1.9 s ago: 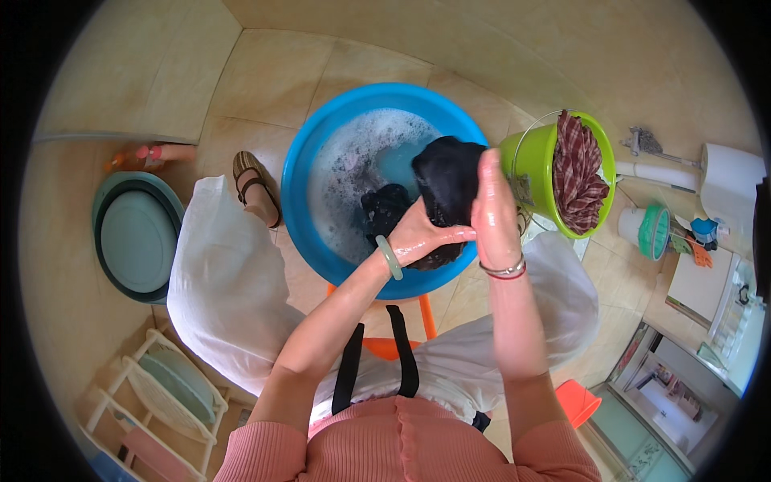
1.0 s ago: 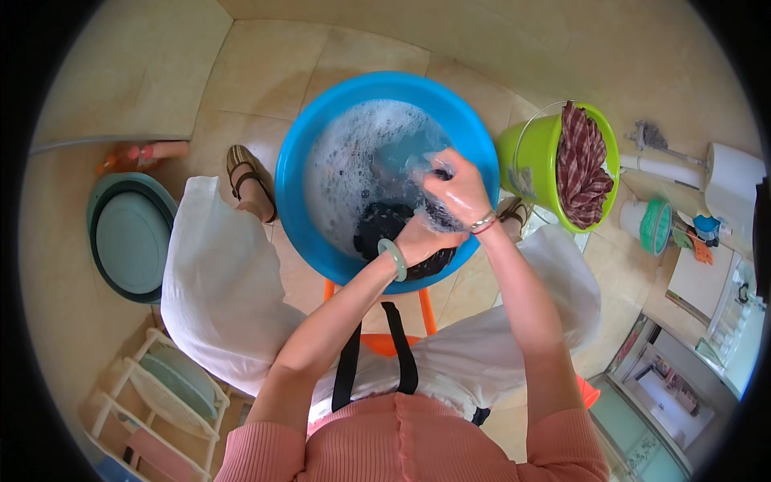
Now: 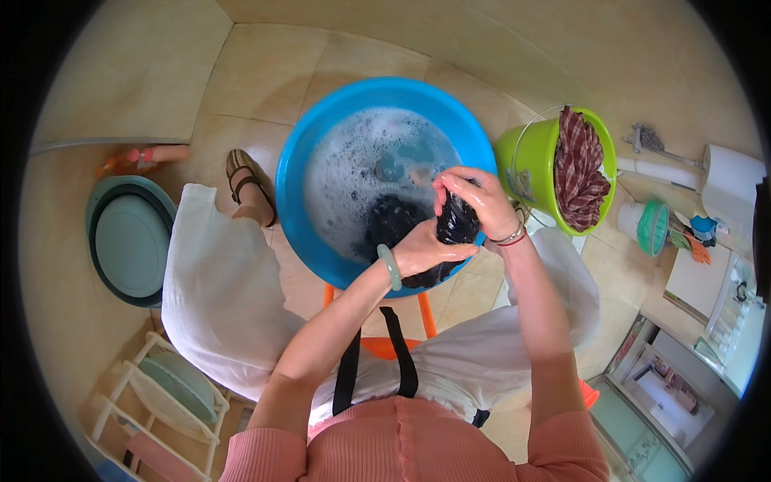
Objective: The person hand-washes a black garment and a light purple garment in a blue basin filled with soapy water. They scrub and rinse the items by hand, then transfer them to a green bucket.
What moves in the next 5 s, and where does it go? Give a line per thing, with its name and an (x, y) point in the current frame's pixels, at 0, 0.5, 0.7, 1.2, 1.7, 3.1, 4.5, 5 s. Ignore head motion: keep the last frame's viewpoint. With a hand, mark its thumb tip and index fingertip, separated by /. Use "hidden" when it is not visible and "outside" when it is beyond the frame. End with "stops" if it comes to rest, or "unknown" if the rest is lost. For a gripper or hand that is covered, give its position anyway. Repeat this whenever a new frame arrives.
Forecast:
black garment: (428, 229) (393, 216) (409, 214) (404, 232) (414, 245) (390, 264) (393, 277) (390, 289)
left hand: (472, 249)/(465, 245) (449, 236)/(422, 206) (399, 204)/(383, 196) (384, 205)/(401, 209) (402, 234)/(423, 236) (416, 212)/(417, 211) (426, 221)/(434, 222) (415, 237)/(416, 226)
right hand: (446, 179)/(435, 186) (436, 170)/(429, 184) (469, 168)/(456, 182) (460, 224)/(429, 226) (427, 193)/(401, 187) (468, 220)/(442, 212) (456, 201)/(431, 182) (410, 197)/(413, 214)

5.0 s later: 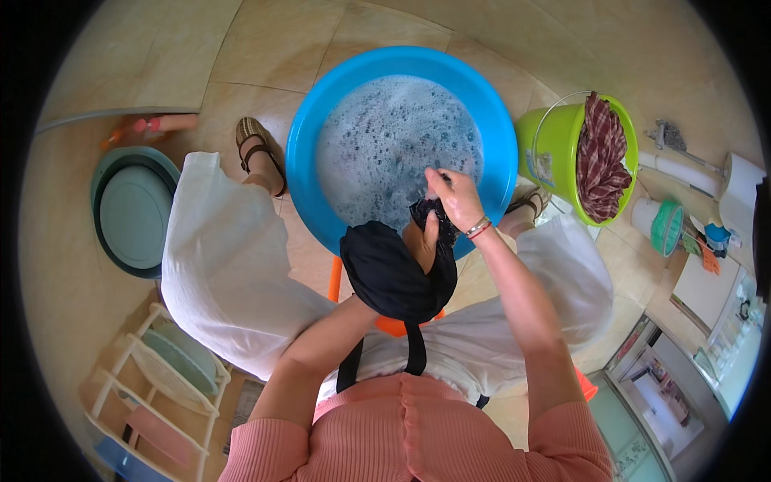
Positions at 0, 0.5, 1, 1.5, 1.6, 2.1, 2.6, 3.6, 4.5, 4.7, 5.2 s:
black garment: (401, 265) (369, 222) (529, 178) (621, 164) (615, 153) (605, 143) (612, 155) stops
light purple sock: hidden hidden hidden hidden hidden hidden hidden (385, 181) (432, 167) (422, 170) (415, 161)
left hand: (431, 213)/(432, 202) (402, 187)/(403, 176) (507, 169)/(460, 140) (604, 189)/(607, 138) (590, 183)/(604, 143) (499, 107)/(499, 100) (372, 145)/(380, 114) (383, 153)/(407, 159) (400, 143)/(409, 148) (406, 149)/(416, 157) (406, 146)/(411, 157)
right hand: (428, 171)/(430, 189) (402, 249)/(412, 185) (568, 181)/(574, 162) (624, 189)/(644, 184) (599, 180)/(624, 171) (596, 159)/(609, 157) (450, 143)/(452, 112) (430, 182)/(432, 180) (436, 165)/(432, 159) (433, 166)/(427, 159) (428, 160)/(428, 160)

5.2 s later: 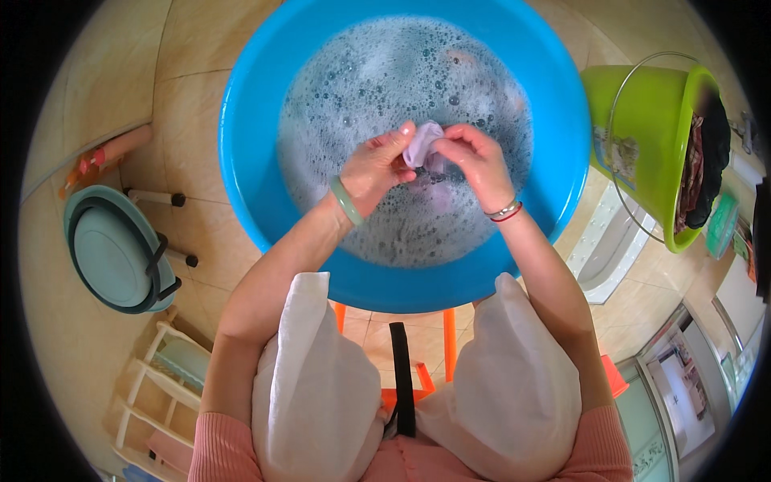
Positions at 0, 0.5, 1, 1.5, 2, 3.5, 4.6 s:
light purple sock: (424, 147) (427, 134) (406, 125) (406, 125) (375, 130) (406, 145) (387, 156)
light purple sock: (410, 185) (410, 185) (410, 185) (410, 185) (410, 185) (410, 185) (454, 105)
left hand: (405, 125)/(417, 140) (395, 119)/(398, 134) (379, 119)/(389, 128) (374, 103)/(379, 119) (375, 98)/(391, 113) (378, 127)/(389, 133) (368, 126)/(375, 145)
right hand: (444, 143)/(445, 143) (434, 111)/(443, 112) (434, 119)/(428, 121) (428, 112)/(422, 113) (380, 130)/(397, 136) (361, 136)/(375, 146) (452, 128)/(465, 129)

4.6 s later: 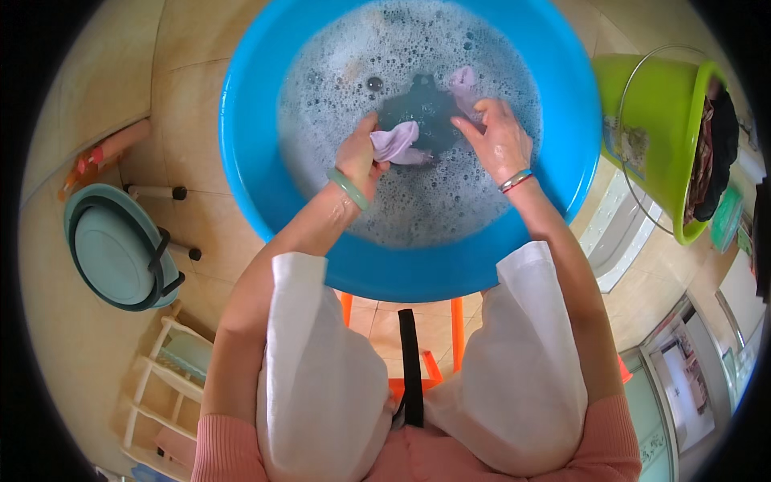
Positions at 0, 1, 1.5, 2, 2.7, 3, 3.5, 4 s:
light purple sock: (396, 143) (400, 173) (401, 177) (397, 181) (392, 157) (385, 155) (401, 169) (420, 184)
light purple sock: (465, 92) (437, 131) (446, 134) (439, 136) (426, 123) (400, 133) (412, 140) (425, 149)
left hand: (376, 113)/(383, 132) (417, 112)/(428, 109) (430, 120)/(433, 127) (432, 117)/(429, 125) (401, 105)/(410, 123) (391, 96)/(402, 114) (378, 115)/(398, 119) (403, 126)/(425, 137)
right hand: (462, 115)/(475, 116) (442, 144)/(451, 136) (466, 123)/(463, 116) (459, 122)/(456, 120) (441, 110)/(446, 114) (394, 120)/(403, 120) (370, 121)/(382, 134) (407, 90)/(419, 99)

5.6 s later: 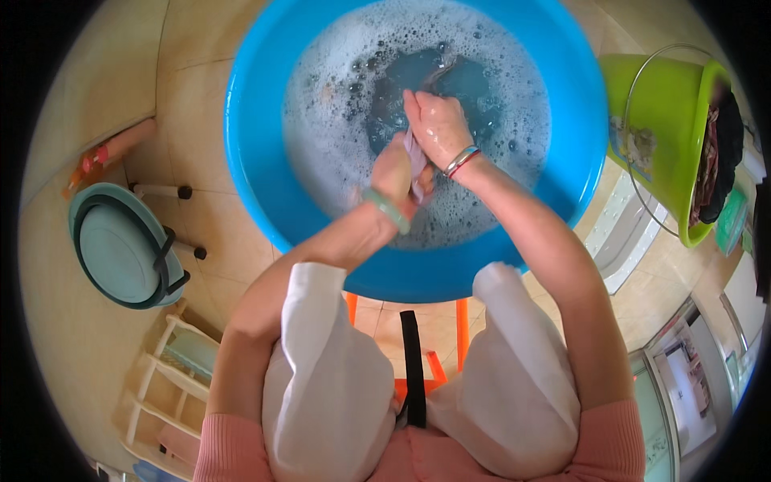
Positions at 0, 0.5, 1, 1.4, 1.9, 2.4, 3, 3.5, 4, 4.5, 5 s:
light purple sock: (417, 181) (409, 185) (409, 175) (409, 166) (409, 155) (396, 137) (380, 135) (409, 97) (397, 111) (424, 151) (415, 123)
light purple sock: (414, 149) (401, 147) (401, 137) (400, 129) (400, 119) (404, 108) (388, 130) (398, 82) (405, 103) (425, 132) (414, 86)
left hand: (399, 128)/(419, 137) (402, 129)/(415, 142) (388, 125)/(398, 134) (386, 130)/(395, 129) (362, 82)/(368, 105) (390, 105)/(402, 100) (386, 111)/(401, 115) (366, 99)/(373, 91) (403, 109)/(414, 111) (417, 129)/(433, 125) (394, 94)/(408, 87)
right hand: (395, 111)/(403, 116) (396, 119)/(404, 133) (363, 159)/(372, 159) (355, 161)/(367, 161) (435, 114)/(419, 125) (394, 156)/(394, 130) (358, 165)/(364, 163) (444, 125)/(446, 108) (354, 151)/(364, 145) (429, 104)/(433, 103) (400, 137)/(408, 128)

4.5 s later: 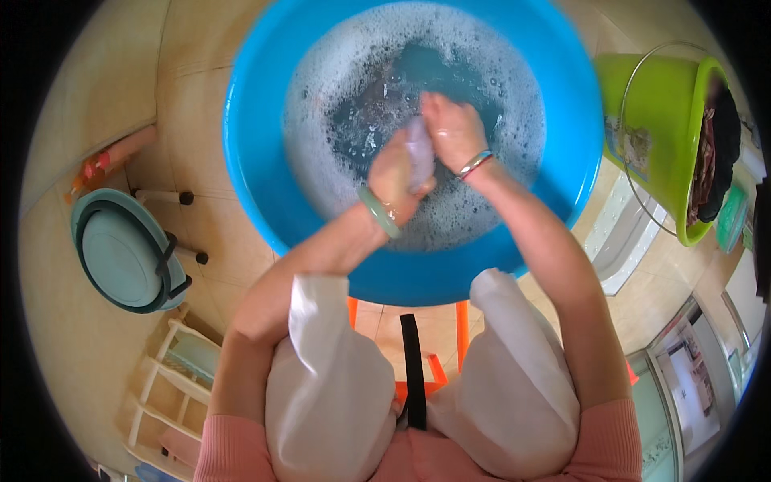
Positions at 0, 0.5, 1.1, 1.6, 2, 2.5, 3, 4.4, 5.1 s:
light purple sock: (418, 157) (408, 128) (383, 135) (414, 110) (392, 116) (411, 164) (409, 123) (445, 114) (443, 121)
light purple sock: (419, 137) (403, 92) (386, 130) (411, 95) (413, 114) (401, 139) (415, 103) (404, 78) (404, 78)
left hand: (411, 134)/(426, 130) (387, 100)/(401, 92) (382, 119)/(392, 121) (369, 97)/(388, 96) (397, 108)/(408, 99) (404, 120)/(418, 117) (390, 103)/(413, 106) (423, 101)/(421, 101) (426, 118)/(420, 85)
right hand: (422, 109)/(427, 108) (393, 144)/(400, 135) (348, 173)/(363, 169) (449, 111)/(453, 105) (348, 167)/(356, 160) (399, 110)/(406, 105) (408, 133)/(412, 124) (464, 109)/(454, 106) (450, 119)/(450, 116)

